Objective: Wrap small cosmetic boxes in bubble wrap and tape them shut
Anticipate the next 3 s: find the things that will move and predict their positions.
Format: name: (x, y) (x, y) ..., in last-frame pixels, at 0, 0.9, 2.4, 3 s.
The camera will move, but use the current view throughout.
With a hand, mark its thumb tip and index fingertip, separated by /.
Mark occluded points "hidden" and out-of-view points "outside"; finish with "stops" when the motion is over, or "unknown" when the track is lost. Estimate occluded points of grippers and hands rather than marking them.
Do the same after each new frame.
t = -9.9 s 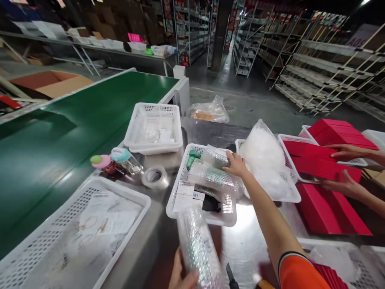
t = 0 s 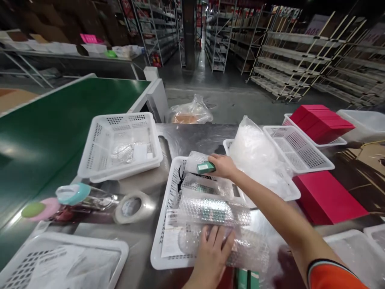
flat green cosmetic box: (206, 167) (297, 226) (261, 279) (261, 279)
left hand: (227, 260)/(233, 232) (211, 187)/(217, 166) outside outside/(196, 279)
right hand: (207, 175)/(208, 165) (283, 224)/(283, 223) outside/(208, 277) outside/(206, 273)

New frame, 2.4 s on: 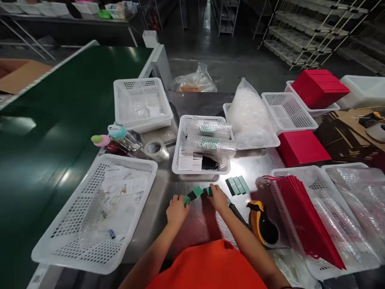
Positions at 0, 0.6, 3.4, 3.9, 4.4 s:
small green cosmetic box: (187, 199) (198, 190) hidden hidden hidden
white basket with papers and scraps: (99, 210) (99, 210) hidden hidden (111, 202)
white paper slip: (191, 162) (191, 162) (191, 162) (191, 162) (156, 198)
left hand: (186, 203)/(184, 198) (198, 195)/(201, 182) unknown
right hand: (209, 196)/(209, 185) (206, 197)/(207, 181) (193, 160)/(187, 158) unknown

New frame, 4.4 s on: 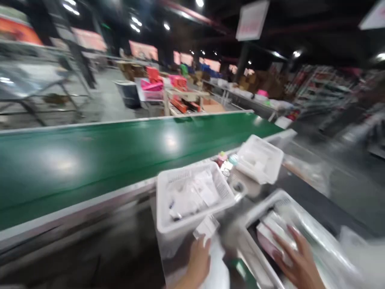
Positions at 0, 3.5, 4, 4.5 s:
right hand: (286, 262)/(282, 244) outside outside outside

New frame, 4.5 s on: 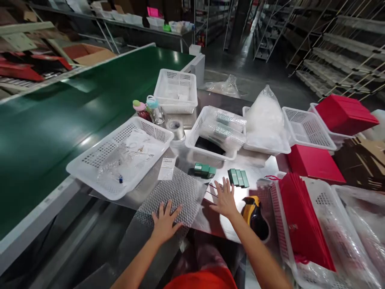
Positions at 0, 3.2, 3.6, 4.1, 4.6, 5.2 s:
long bubble wrap sheet: (165, 210) (172, 204) (175, 208) (171, 216) stops
pink cosmetic box: hidden (187, 190) (198, 181) (188, 189) (182, 193) (183, 196)
left hand: (179, 220)/(181, 205) (183, 198)/(186, 193) (170, 205)/(167, 195) (171, 204)/(171, 195) (173, 209)/(167, 197) (180, 207)/(166, 192)
right hand: (211, 205)/(215, 182) (197, 183)/(193, 179) (202, 177)/(203, 176) (187, 194)/(192, 181) (180, 200)/(182, 189) (197, 191)/(201, 179)

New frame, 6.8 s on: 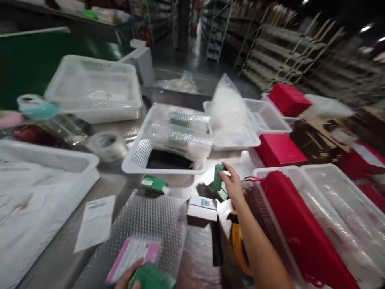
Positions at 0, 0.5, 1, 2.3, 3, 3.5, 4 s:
flat green cosmetic box: (218, 177) (201, 215) (176, 271) (123, 248) (138, 243) (133, 243) (128, 246)
small green cosmetic box: hidden hidden (163, 275) (125, 260) (127, 258) (124, 258) (121, 258)
small green cosmetic box: hidden hidden outside (134, 264) (138, 263) (135, 262) (132, 263)
long bubble wrap sheet: (141, 237) (141, 237) (141, 237) (141, 237) outside outside outside
pink cosmetic box: (135, 258) (135, 258) (135, 258) (119, 260) (125, 255) (121, 257) (117, 260)

